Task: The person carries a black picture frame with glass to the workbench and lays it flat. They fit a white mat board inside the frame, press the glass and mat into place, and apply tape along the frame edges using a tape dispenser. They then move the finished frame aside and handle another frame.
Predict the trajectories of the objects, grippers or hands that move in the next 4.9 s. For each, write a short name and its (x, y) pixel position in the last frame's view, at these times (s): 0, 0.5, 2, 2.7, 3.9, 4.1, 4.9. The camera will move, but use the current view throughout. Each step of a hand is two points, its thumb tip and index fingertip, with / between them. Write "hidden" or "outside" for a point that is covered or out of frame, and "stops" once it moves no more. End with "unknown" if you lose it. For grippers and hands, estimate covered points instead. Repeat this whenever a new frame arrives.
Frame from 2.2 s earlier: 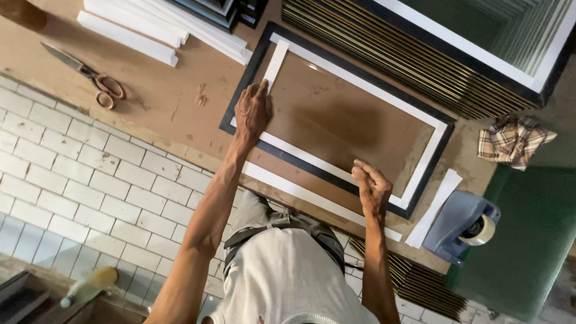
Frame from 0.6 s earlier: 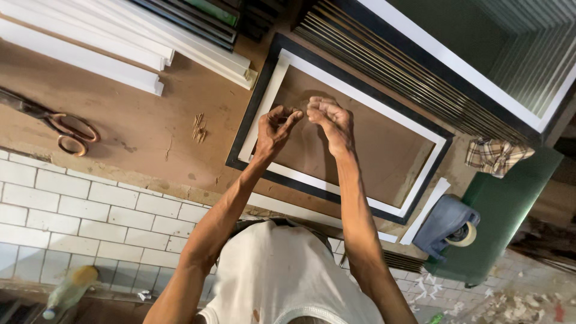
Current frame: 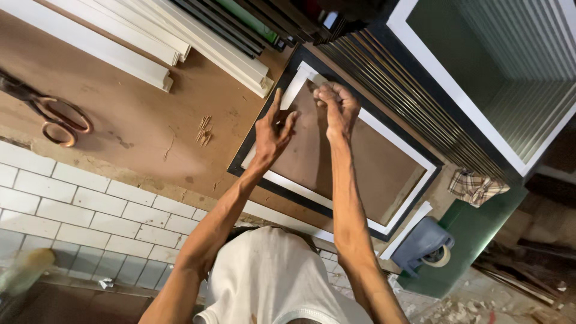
short white mat strip: (278, 110) (286, 103) (288, 93) stops
left hand: (294, 118)/(283, 92) (289, 116)/(294, 99) (286, 114)/(295, 95) stops
right hand: (321, 92)/(322, 88) (320, 88)/(320, 87) (327, 82)/(326, 79) (321, 74)/(320, 75) (321, 93)/(318, 75) (317, 91)/(315, 71) (307, 84)/(316, 63)

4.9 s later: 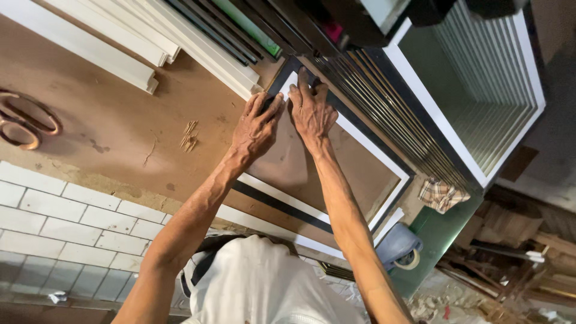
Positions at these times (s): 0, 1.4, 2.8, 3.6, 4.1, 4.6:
piece of clear tape: hidden hidden hidden (286, 235) (255, 214) (241, 176)
left hand: (272, 120)/(283, 102) (194, 146)/(202, 137) (206, 154)/(208, 138) (267, 142)/(279, 141) (213, 146)/(232, 152) (220, 152)/(243, 160)
right hand: (293, 92)/(303, 72) (375, 256)/(372, 253) (354, 256)/(359, 255) (279, 243)/(289, 237) (252, 226)/(271, 228) (221, 183)/(239, 183)

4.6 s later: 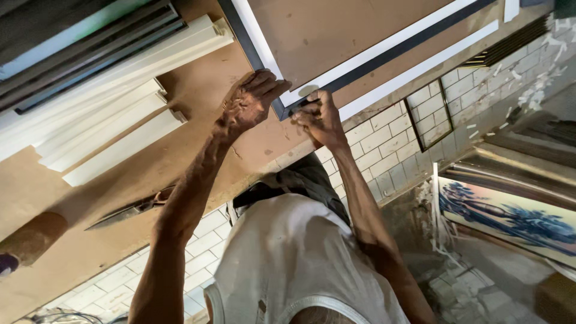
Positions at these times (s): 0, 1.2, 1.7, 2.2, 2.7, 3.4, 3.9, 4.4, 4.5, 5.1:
piece of clear tape: (304, 93) (295, 99) (292, 98) hidden hidden hidden hidden hidden hidden hidden
left hand: (269, 97)/(287, 82) (279, 106)/(288, 93) (251, 103)/(270, 86) (261, 82)/(264, 100) (288, 97)/(275, 106) (273, 106)/(280, 98) (281, 136)/(287, 100) (267, 124)/(280, 98) (264, 121)/(275, 96) (292, 42)/(288, 24)
right hand: (298, 113)/(310, 98) (297, 105)/(304, 91) (295, 107)/(303, 95) (344, 147)/(350, 137) (336, 148)/(337, 142) (334, 144)/(335, 140) (331, 141)/(332, 136) (334, 131)/(335, 126) (341, 126)/(343, 122) (435, 19)/(439, 13)

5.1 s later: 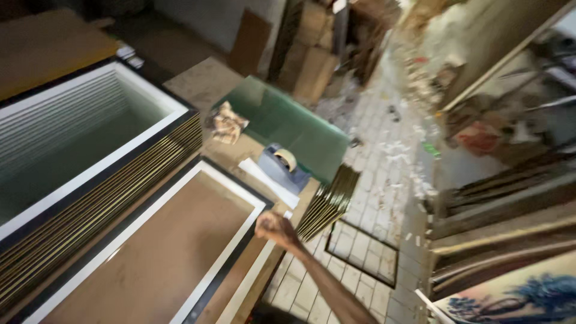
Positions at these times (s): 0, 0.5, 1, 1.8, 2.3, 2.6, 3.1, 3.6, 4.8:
black picture frame with glass and white mat: (153, 261) (165, 265) (171, 260) (40, 148) (29, 142) (26, 144) (22, 143) (19, 144) hidden
left hand: (157, 310)/(145, 300) outside outside outside outside outside outside outside (242, 308)/(229, 298)
right hand: (254, 230)/(257, 223) (240, 200)/(241, 187) (245, 185)/(251, 181) (182, 93)/(183, 89) (192, 104)/(189, 96) (198, 99)/(194, 95) (206, 96)/(200, 98) (212, 93)/(203, 97) (295, 229)/(290, 229)

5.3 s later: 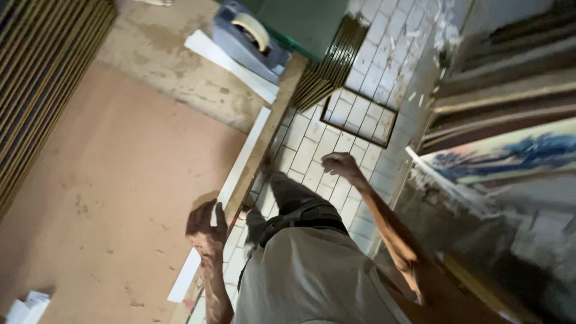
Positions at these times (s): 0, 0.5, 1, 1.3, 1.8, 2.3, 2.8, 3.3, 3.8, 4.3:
empty black and gold picture frame: (359, 117) (359, 117) (359, 117) (359, 117) (364, 113) (374, 114) (384, 125) (372, 135) (291, 191) (178, 180)
left hand: (218, 203)/(214, 200) (300, 169)/(299, 164) (337, 137)/(333, 133) (333, 139)/(334, 130) (309, 154)/(306, 146) (309, 159)/(305, 152) (325, 145)/(319, 141) (329, 127)/(323, 127) (246, 270)/(245, 267) (185, 301)/(176, 299)
right hand: (321, 158)/(318, 157) (368, 144)/(360, 148) (370, 124)/(365, 124) (336, 119)/(336, 117) (316, 111)/(326, 111) (344, 118)/(349, 120) (377, 147)/(378, 145) (393, 145)/(390, 143) (384, 137)/(376, 137) (249, 73)/(243, 80)

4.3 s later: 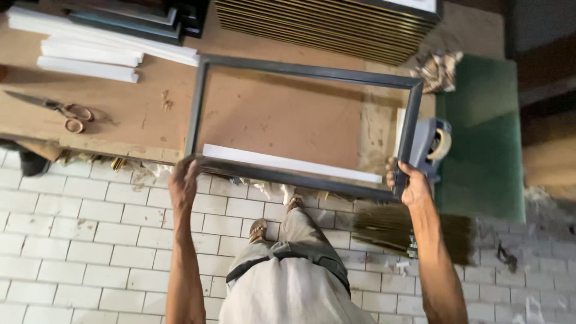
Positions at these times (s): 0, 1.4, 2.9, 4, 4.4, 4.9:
empty black and gold picture frame: (304, 128) (296, 95) (285, 97) stops
clear glass pane: (481, 140) (481, 140) (481, 140) (471, 149) (469, 155) (515, 157)
left hand: (196, 161)/(193, 155) (245, 154)/(247, 138) (258, 174)/(261, 160) (301, 167)/(303, 161) (306, 160)/(311, 153) (428, 192)/(450, 171)
right hand: (400, 159)/(390, 157) (306, 180)/(312, 162) (360, 194)/(363, 183) (445, 226)/(446, 232) (483, 216)/(484, 213) (526, 215)/(536, 207)

